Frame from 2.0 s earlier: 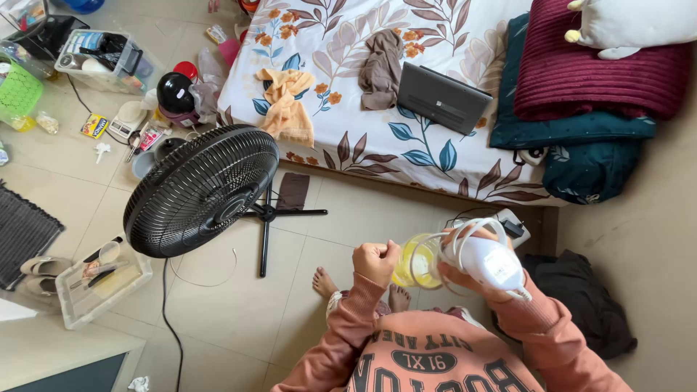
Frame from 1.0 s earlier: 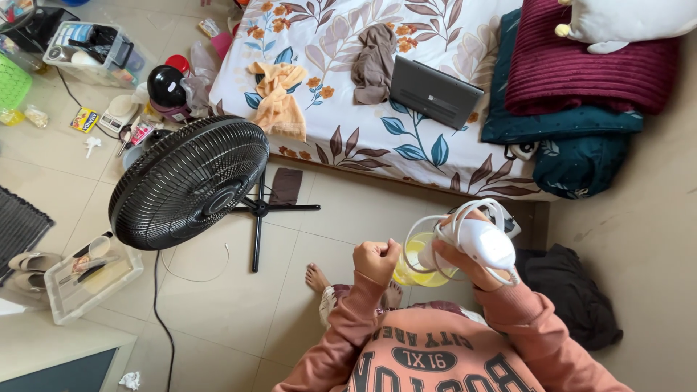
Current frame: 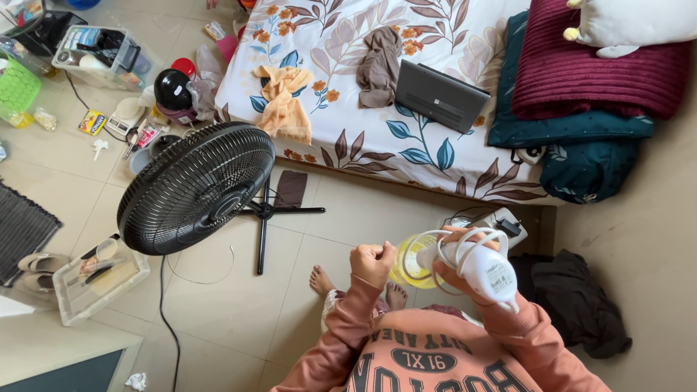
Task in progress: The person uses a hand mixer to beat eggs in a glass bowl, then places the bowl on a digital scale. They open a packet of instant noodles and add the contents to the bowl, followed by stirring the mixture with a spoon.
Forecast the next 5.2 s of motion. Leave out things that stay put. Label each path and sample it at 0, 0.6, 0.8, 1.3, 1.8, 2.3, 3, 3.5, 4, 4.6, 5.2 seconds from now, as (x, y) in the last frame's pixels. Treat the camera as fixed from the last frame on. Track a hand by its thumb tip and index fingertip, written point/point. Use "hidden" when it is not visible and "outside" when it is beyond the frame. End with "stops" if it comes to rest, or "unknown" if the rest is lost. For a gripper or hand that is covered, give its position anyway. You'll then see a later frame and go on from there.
white hand mixer with coiled cord: (475, 267) (461, 269) (458, 267) (454, 258) (447, 255) (432, 244) (438, 255) (427, 269) (420, 263) (442, 265) (448, 268)
clear mixing jug with yellow egg mixture: (418, 262) (416, 268) (415, 265) (409, 265) (392, 263) (393, 263) (395, 265) (386, 265) (387, 267) (392, 267) (397, 265)
left hand: (389, 241)/(383, 264) (393, 247)/(386, 267) (388, 244)/(381, 268) (383, 245)/(377, 266) (365, 243)/(361, 265) (364, 244)/(360, 266) (367, 247)/(362, 271) (363, 244)/(361, 268) (367, 247)/(364, 271) stops
right hand: (432, 268)/(444, 246) (423, 274)/(433, 257) (424, 272)/(430, 243) (415, 263)/(425, 233) (409, 265)/(416, 234) (394, 251)/(402, 221) (403, 260)/(411, 232) (390, 280)/(397, 248) (383, 273)/(388, 245) (407, 274)/(415, 243) (416, 274)/(424, 243)

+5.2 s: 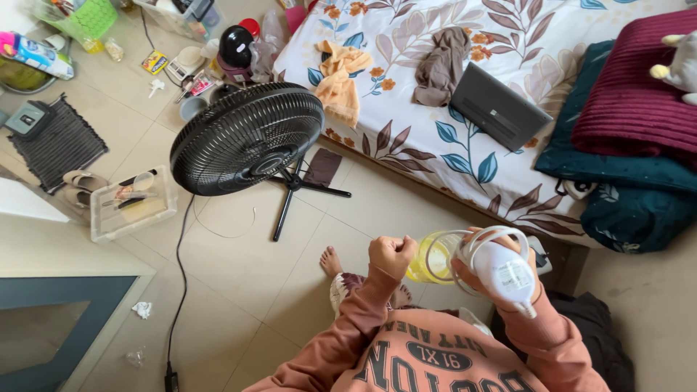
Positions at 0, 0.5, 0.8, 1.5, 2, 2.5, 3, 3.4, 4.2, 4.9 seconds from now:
white hand mixer with coiled cord: (493, 267) (476, 268) (492, 265) (500, 260) (502, 269) (505, 259) (518, 270) (507, 259) (511, 261) (514, 263)
clear mixing jug with yellow egg mixture: (433, 258) (433, 265) (437, 261) (448, 266) (442, 267) (449, 261) stops
left hand: (409, 237)/(403, 259) (419, 243)/(407, 262) (411, 238)/(401, 259) (424, 241)/(413, 259) (424, 239)/(412, 258) (427, 236)/(415, 254) (429, 239)/(416, 259) (428, 236)/(418, 255) (419, 235)/(409, 255) (425, 237)/(414, 256)
right hand: (458, 269)/(471, 238) (436, 265)/(454, 237) (465, 266)/(471, 234) (460, 249)/(478, 225) (462, 268)/(476, 242) (472, 258)/(489, 230) (478, 273)/(494, 238) (468, 258)/(489, 226) unknown

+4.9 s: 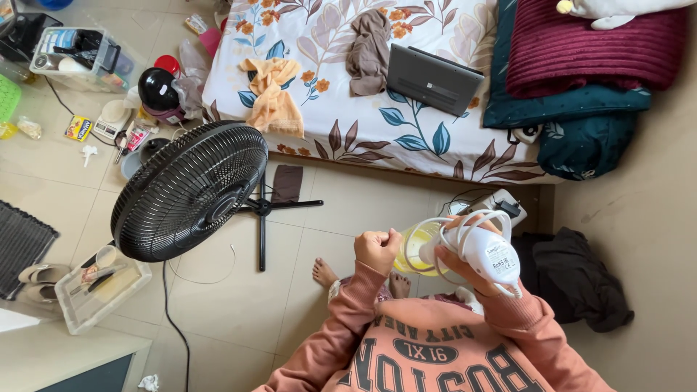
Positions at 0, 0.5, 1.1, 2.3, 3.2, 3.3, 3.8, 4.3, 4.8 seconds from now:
white hand mixer with coiled cord: (479, 249) (473, 254) (474, 255) (474, 255) (468, 253) (466, 255) (459, 255) (469, 260) (471, 258)
right hand: (435, 256)/(454, 225) (432, 256)/(451, 227) (433, 260)/(448, 230) (437, 253)/(453, 230) (424, 257)/(439, 233) (424, 260)/(437, 236) (420, 252)/(436, 226) (428, 265)/(439, 234) (432, 262)/(446, 231)

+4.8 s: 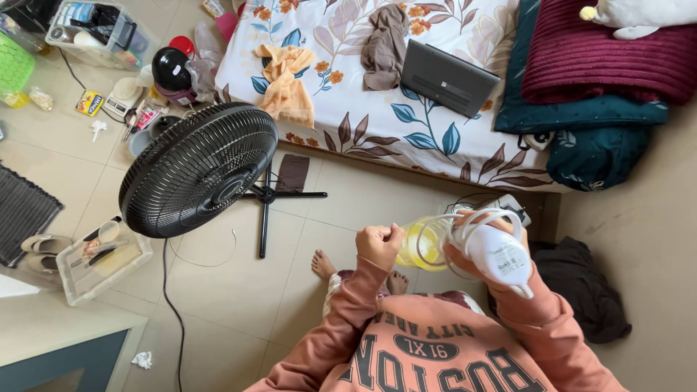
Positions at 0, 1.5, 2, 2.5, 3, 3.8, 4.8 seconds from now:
white hand mixer with coiled cord: (488, 250) (484, 238) (486, 243) (482, 248) (475, 249) (480, 228) (477, 232)
right hand: (447, 253)/(463, 222) (443, 234)/(459, 212) (449, 245)/(463, 221) (441, 253)/(457, 224) (436, 248)/(453, 218) (436, 231)/(452, 207) (439, 241)/(449, 213)

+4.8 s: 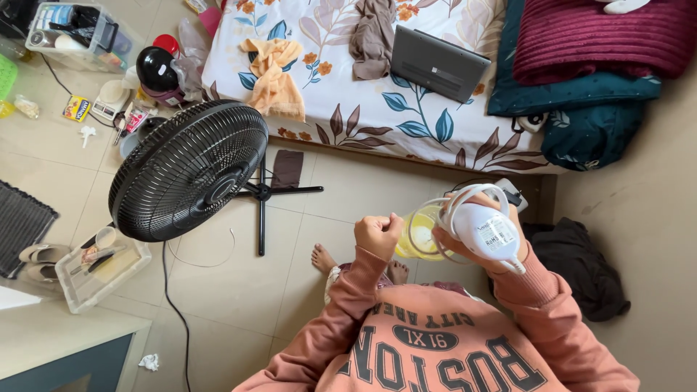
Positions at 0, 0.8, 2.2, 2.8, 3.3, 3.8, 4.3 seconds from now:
white hand mixer with coiled cord: (477, 228) (475, 224) (478, 219) (464, 228) (469, 227) (459, 238) (477, 221)
right hand: (437, 237)/(448, 208) (440, 233)/(444, 202) (436, 224)/(450, 194) (420, 236)/(433, 205) (437, 252)/(444, 218) (423, 242)/(429, 209) (433, 226)/(445, 195)

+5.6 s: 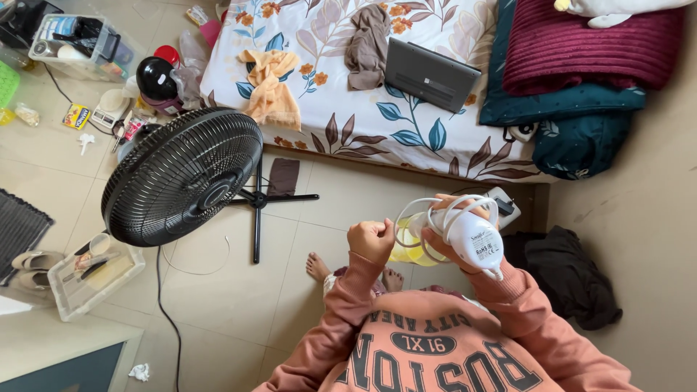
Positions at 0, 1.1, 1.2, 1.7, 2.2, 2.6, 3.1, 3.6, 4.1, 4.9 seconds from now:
right hand: (425, 233)/(441, 204) (428, 236)/(444, 208) (428, 232)/(443, 205) (420, 243)/(435, 215) (431, 237)/(440, 207) (418, 239)/(434, 214) (428, 236)/(443, 211) (417, 247)/(430, 227) (418, 237)/(431, 210) (419, 236)/(436, 210)

